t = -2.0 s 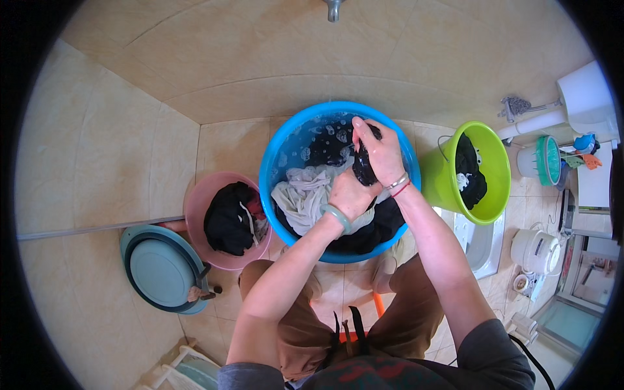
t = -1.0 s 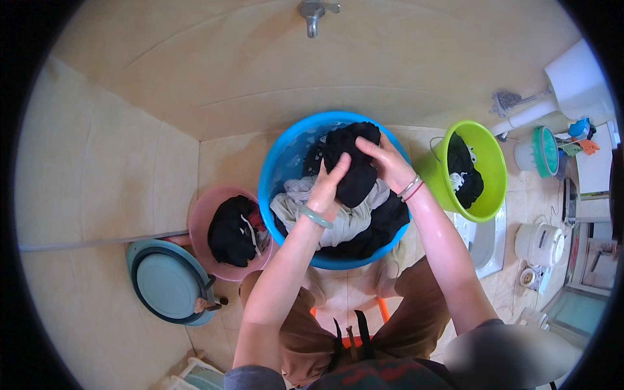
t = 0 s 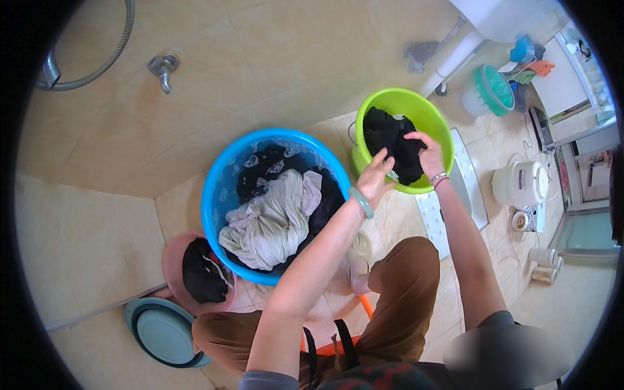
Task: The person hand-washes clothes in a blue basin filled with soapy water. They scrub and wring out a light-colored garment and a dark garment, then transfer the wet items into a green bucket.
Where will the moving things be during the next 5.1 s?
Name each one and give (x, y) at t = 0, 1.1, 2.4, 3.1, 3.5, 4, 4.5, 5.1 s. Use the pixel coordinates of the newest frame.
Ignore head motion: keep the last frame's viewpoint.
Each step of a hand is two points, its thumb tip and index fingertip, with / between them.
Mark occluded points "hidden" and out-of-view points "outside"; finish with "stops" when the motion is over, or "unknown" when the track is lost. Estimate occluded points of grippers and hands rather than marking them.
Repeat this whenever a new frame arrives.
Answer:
dark navy garment with blue trim: (270, 168) (269, 181) (255, 201) (262, 192) (240, 188) (253, 196) (260, 197) (261, 193)
left hand: (391, 158)/(385, 149) (253, 203)/(249, 196) (244, 198)/(252, 188) (242, 195)/(248, 191) (219, 184)/(239, 173) (236, 191)/(249, 179) (237, 194)/(247, 186) (243, 191)/(249, 187)
right hand: (420, 154)/(406, 137) (281, 175)/(281, 166) (243, 187)/(249, 180) (273, 185)/(273, 172) (239, 220)/(239, 211) (224, 239)/(229, 229) (259, 170)/(264, 169) (263, 177)/(267, 170)

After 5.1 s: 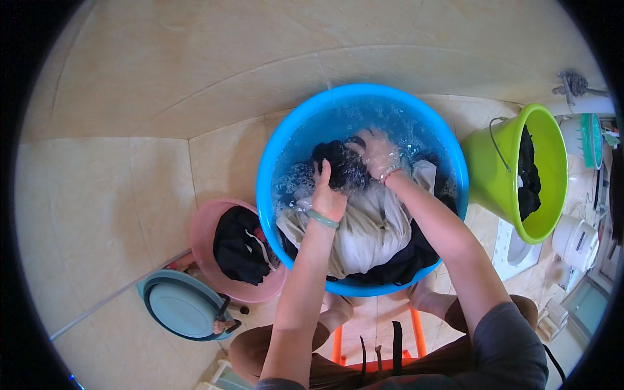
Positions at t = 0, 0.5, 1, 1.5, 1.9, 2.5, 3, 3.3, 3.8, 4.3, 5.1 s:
dark navy garment with blue trim: (343, 164) (338, 183) (334, 207) (369, 182) (360, 171) (357, 141) (357, 145) (358, 144) (397, 185) (369, 165) (361, 141)
left hand: (324, 161)/(329, 152) (307, 163)/(340, 154) (311, 176)/(334, 162) (346, 174)/(351, 165) (336, 172)/(331, 142) (352, 192)/(341, 160) (343, 174)/(342, 163) (346, 185)/(334, 153) (308, 184)/(288, 80) (313, 151)/(301, 127) (355, 166)/(350, 144)
right hand: (354, 145)/(360, 136) (317, 274)/(315, 257) (320, 184)/(329, 185) (394, 169)/(368, 143) (408, 147)/(417, 130) (363, 177)/(366, 163) (371, 167)/(372, 165) (369, 160)/(365, 152) (510, 100)/(505, 33) (412, 152)/(408, 111) (375, 162)/(368, 149)

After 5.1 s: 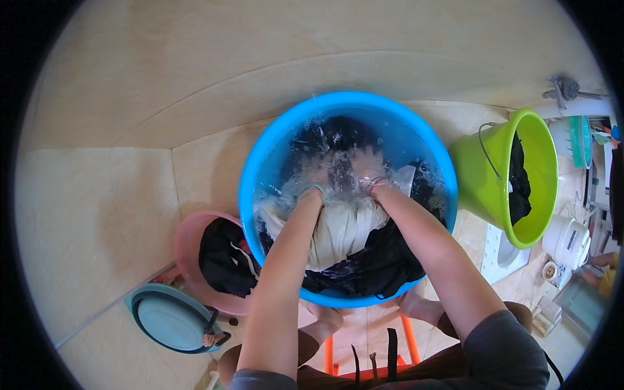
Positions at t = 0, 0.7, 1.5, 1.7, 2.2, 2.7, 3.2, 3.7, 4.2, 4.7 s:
dark navy garment with blue trim: (336, 148) (362, 185) (369, 220) (366, 252) (355, 218) (370, 249) (384, 250) (365, 200) (375, 211) (369, 223)
left hand: (331, 174)/(325, 152) (302, 99)/(308, 72) (316, 174)/(370, 161) (319, 177)/(353, 174) (340, 231)/(366, 233) (345, 275)/(400, 233) (385, 302)/(410, 300) (398, 250)/(388, 236) (381, 256)/(404, 234) (353, 224)/(383, 198)
right hand: (352, 170)/(344, 156) (427, 157)/(439, 45) (411, 320)/(418, 329) (430, 364)/(420, 387) (371, 171)/(371, 155) (398, 237)/(354, 207) (358, 242)/(331, 238) (343, 232)/(345, 214) (349, 216)/(378, 190) (373, 277)/(372, 245)

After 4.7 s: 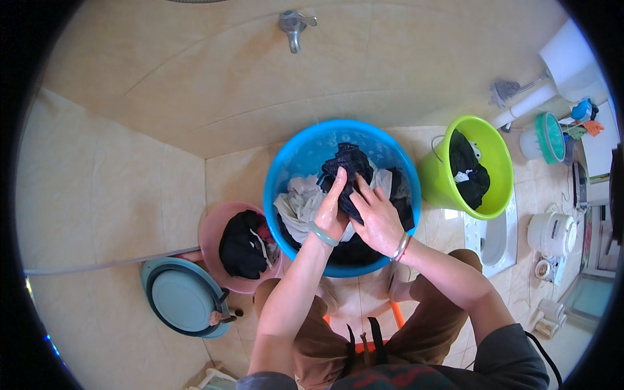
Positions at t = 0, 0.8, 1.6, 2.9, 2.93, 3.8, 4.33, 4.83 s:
dark navy garment with blue trim: (349, 177) (359, 216) (359, 216) (342, 206) (342, 205) (450, 165) (476, 159) (476, 159)
light grey garment: (302, 205) (302, 205) (302, 205) (302, 205) (302, 205) (302, 205) (302, 205) (335, 197)
left hand: (338, 170)/(358, 168) (346, 179)/(372, 200) (381, 222)/(378, 205) (362, 214)/(344, 199) (361, 213)/(344, 197) (451, 154)/(433, 136) (431, 196)/(426, 184) (342, 217)/(337, 207)
right hand: (355, 219)/(351, 191) (370, 177)/(350, 144) (342, 188)/(335, 182) (329, 184)/(334, 185) (328, 181)/(332, 184) (457, 178)/(463, 160) (489, 157)/(490, 156) (384, 211)/(375, 183)

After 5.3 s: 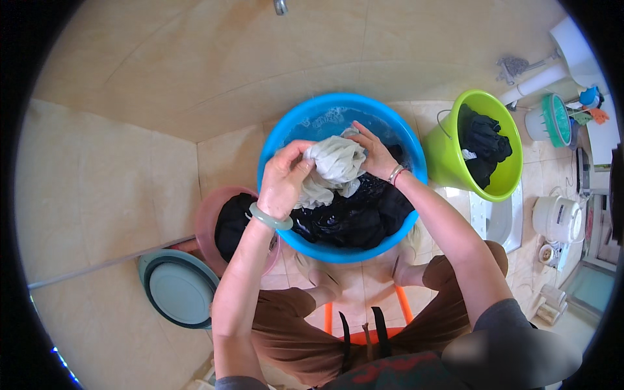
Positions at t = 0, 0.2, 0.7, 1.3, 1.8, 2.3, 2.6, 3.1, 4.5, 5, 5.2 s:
light grey garment: (331, 168) (323, 162) (333, 160) (331, 161) (334, 160) (323, 154) (319, 143) (333, 162) (338, 175) (344, 170) (355, 161)
left hand: (311, 162)/(318, 152) (288, 154)/(294, 143) (282, 167)/(284, 145) (325, 186)/(327, 170) (322, 180)/(322, 168) (321, 174)/(318, 163) (290, 158)/(311, 147) (315, 175)/(325, 169) (312, 159)/(339, 155) (348, 174)/(346, 164) (367, 189)/(368, 174)
right hand: (349, 165)/(345, 135) (353, 146)/(356, 135) (369, 149)/(369, 120) (343, 174)/(342, 156) (340, 166)/(346, 156) (348, 157)/(350, 155) (333, 174)/(336, 163) (306, 185)/(319, 185) (315, 229)/(310, 222) (362, 169)/(359, 172) (386, 145)/(366, 151)

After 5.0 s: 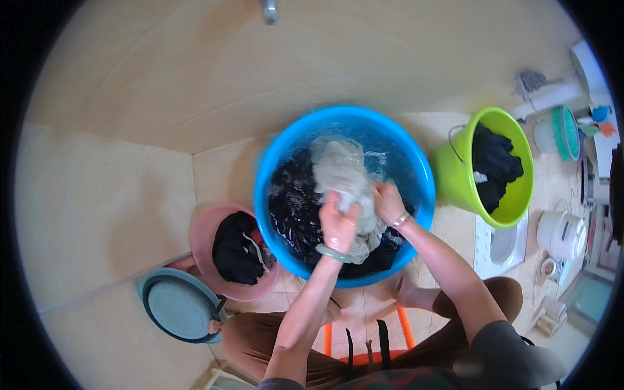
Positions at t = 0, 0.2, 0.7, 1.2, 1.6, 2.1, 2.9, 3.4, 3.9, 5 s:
light grey garment: (347, 190) (357, 183) (380, 197) (360, 200) (355, 207) (354, 207) (345, 187) (343, 212) (353, 206) (346, 189)
left hand: (352, 201)/(349, 190) (372, 220)/(373, 204) (403, 259)/(412, 244) (325, 191)/(312, 183) (342, 188)/(326, 171) (336, 184)/(329, 174) (320, 169)/(347, 164) (316, 181)/(325, 177) (324, 185)/(323, 182) (339, 171)/(354, 168)
right hand: (366, 191)/(363, 194) (393, 166)/(371, 172) (403, 187)/(385, 157) (366, 179)/(362, 154) (360, 188)/(358, 165) (361, 182)/(358, 158) (315, 251)/(305, 241) (342, 184)/(342, 187) (355, 180)/(360, 155) (311, 245)/(313, 234)

